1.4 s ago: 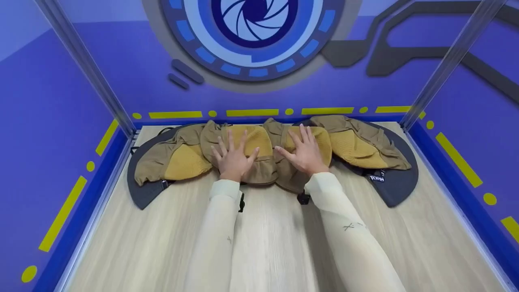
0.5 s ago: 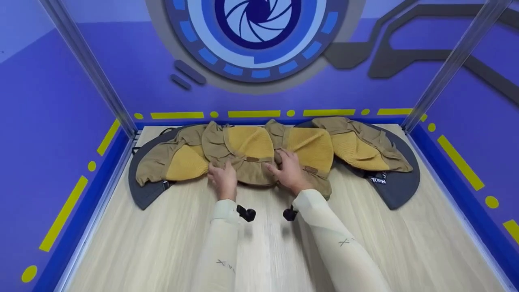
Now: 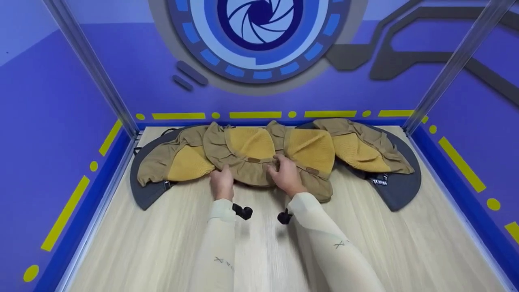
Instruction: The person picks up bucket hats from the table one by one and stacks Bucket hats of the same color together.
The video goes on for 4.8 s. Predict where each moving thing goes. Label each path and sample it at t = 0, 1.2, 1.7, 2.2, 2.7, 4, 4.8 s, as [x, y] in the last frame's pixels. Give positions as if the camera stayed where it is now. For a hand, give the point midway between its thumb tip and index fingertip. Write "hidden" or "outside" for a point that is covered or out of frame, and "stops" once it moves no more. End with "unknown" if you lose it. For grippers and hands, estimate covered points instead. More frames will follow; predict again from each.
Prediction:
yellow and tan bucket hat: [246, 153] [247, 155] [260, 149] [275, 163] [273, 181] [214, 216] [208, 215]
left hand: [226, 170] [241, 168] [238, 166] [230, 139] [235, 173] [184, 209] [175, 201]
right hand: [273, 165] [268, 162] [287, 157] [311, 170] [313, 178] [254, 215] [244, 216]

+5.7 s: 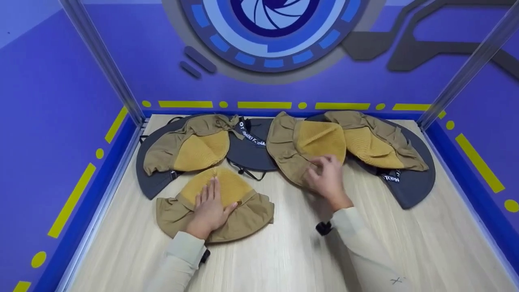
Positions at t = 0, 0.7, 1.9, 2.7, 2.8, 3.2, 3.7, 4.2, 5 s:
yellow and tan bucket hat: [307, 151] [308, 152] [311, 145] [306, 148] [306, 150] [295, 173] [288, 200] [265, 186] [216, 199]
right hand: [311, 168] [334, 165] [333, 146] [339, 155] [339, 157] [338, 173] [333, 189] [317, 184] [270, 194]

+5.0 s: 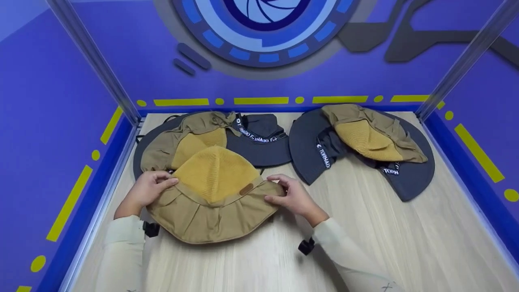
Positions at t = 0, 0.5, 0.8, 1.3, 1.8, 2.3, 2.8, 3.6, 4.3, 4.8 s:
yellow and tan bucket hat: [373, 135] [373, 135] [373, 135] [373, 135] [373, 135] [373, 135] [368, 133] [370, 116] [352, 127] [327, 151]
left hand: [181, 184] [184, 188] [202, 181] [231, 202] stops
right hand: [269, 191] [266, 197] [257, 196] [237, 213] [247, 204] [319, 152] [364, 149] [400, 124] [386, 112] [350, 129]

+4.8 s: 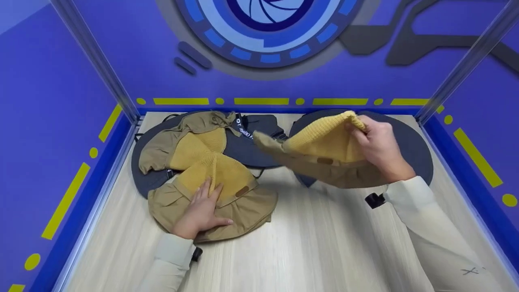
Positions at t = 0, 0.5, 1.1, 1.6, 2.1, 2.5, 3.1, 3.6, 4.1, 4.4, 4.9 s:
yellow and tan bucket hat: [328, 152] [317, 159] [313, 166] [304, 163] [302, 154] [296, 158] [249, 170] [217, 190] [217, 195] stops
left hand: [230, 205] [245, 177] [274, 181] [262, 172] [254, 167] [248, 171] [206, 172] [181, 187] [185, 192] [182, 190] [179, 186]
right hand: [351, 131] [336, 137] [329, 144] [329, 146] [348, 160] [346, 164] [299, 173] [268, 190] [267, 194] [266, 193] [254, 184]

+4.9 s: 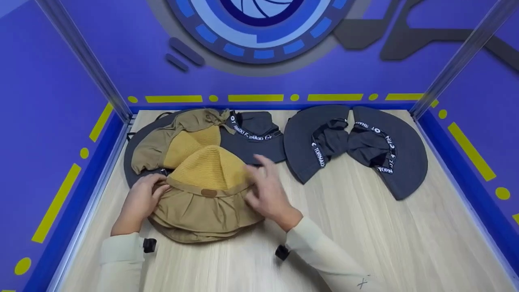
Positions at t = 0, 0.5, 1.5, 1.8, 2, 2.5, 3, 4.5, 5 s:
yellow and tan bucket hat: [178, 140] [178, 140] [178, 140] [178, 140] [178, 140] [178, 140] [183, 138] [198, 118] [222, 119]
left hand: [173, 186] [177, 184] [184, 155] [186, 156] [185, 157] [182, 157] [177, 158] [160, 115] [183, 111]
right hand: [249, 182] [209, 207] unknown

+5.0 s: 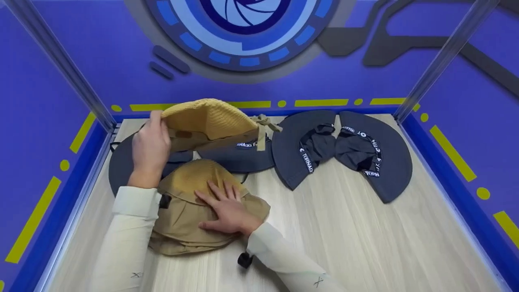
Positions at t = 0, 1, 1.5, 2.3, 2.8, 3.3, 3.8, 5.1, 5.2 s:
yellow and tan bucket hat: [206, 128] [242, 152] [244, 158] [230, 162] [198, 187] [198, 195] [195, 199] stops
left hand: [167, 120] [204, 135] [207, 141] [170, 161] [142, 175] [146, 187] [180, 183] [202, 200] [201, 201]
right hand: [201, 210] [281, 157] [288, 164] [279, 157] [246, 178] [244, 185] [222, 190] unknown

